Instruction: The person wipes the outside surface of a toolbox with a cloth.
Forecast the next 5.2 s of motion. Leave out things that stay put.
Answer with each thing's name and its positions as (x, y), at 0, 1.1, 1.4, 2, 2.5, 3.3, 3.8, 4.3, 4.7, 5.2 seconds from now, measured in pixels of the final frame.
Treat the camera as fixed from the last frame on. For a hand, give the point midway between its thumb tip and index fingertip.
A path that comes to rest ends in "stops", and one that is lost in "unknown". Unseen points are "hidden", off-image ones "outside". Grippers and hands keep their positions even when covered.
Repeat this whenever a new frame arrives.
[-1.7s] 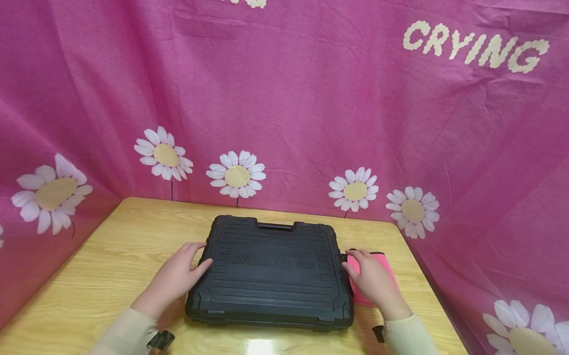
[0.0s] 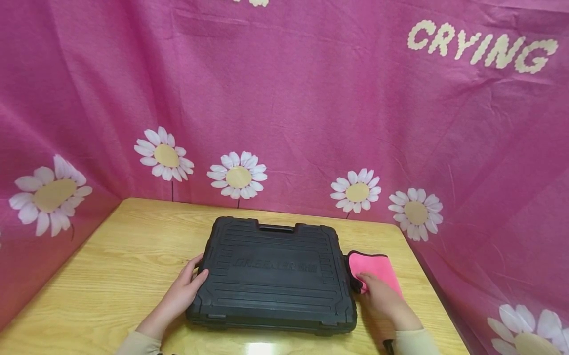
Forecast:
pink cloth with black trim: (375, 275) (358, 248) (336, 240) (280, 249) (266, 243) (252, 232) (247, 244) (245, 268) (245, 281) (246, 288)
right hand: (359, 279) (367, 241) (344, 234) (285, 239) (262, 230) (240, 235) (234, 257) (231, 279) (232, 292) (234, 300)

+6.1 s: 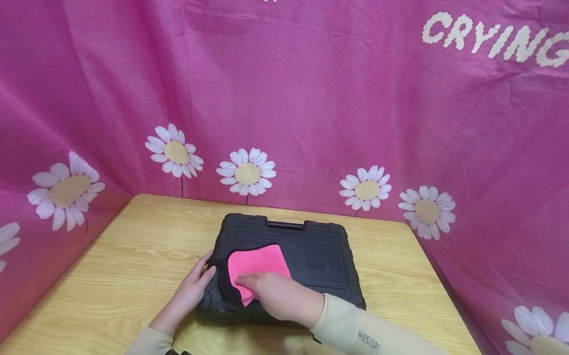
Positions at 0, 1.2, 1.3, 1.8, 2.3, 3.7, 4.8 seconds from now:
pink cloth with black trim: (257, 274) (278, 237) (280, 234) (279, 233) (281, 256) (285, 281) (310, 226)

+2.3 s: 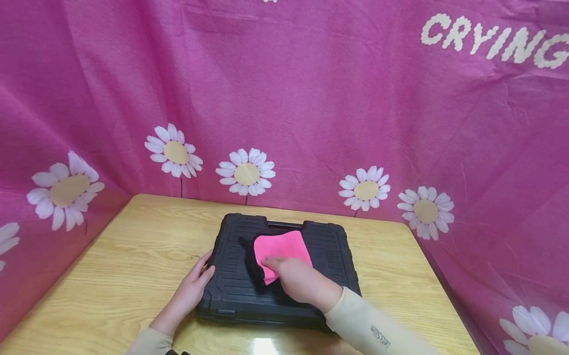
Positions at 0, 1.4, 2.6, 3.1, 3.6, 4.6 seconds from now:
pink cloth with black trim: (280, 256) (285, 281) (309, 226) (311, 225) (313, 234) hidden
right hand: (273, 263) (282, 289) (299, 228) (300, 219) (306, 244) unknown

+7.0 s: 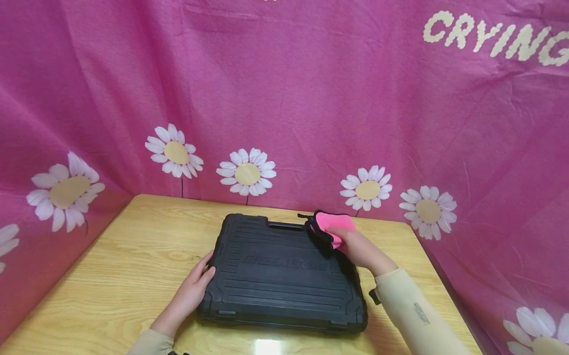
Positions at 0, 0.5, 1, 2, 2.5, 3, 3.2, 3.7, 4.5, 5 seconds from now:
pink cloth with black trim: hidden (339, 255) (347, 285) (342, 287) (327, 221) (280, 202) (264, 207) (247, 211) (247, 213) (255, 214)

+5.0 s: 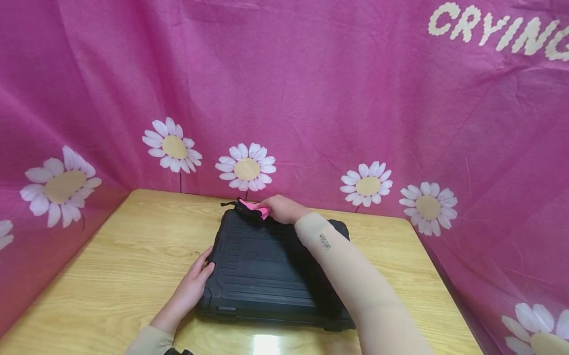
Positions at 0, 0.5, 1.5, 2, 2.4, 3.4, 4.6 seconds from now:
pink cloth with black trim: (254, 210) (263, 212) (288, 214) (299, 215) (307, 215) (344, 224) (359, 258)
right hand: (265, 209) (274, 214) (297, 218) (306, 217) (315, 214) (344, 221) (360, 258)

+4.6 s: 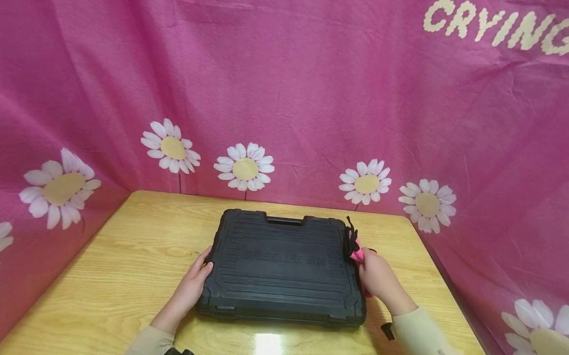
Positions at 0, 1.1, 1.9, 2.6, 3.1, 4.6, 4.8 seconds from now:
pink cloth with black trim: (357, 256) (376, 311) (364, 328) (323, 331) (288, 330) (218, 326) (221, 329)
right hand: (359, 256) (374, 312) (359, 323) (319, 329) (286, 325) (224, 327) (227, 327)

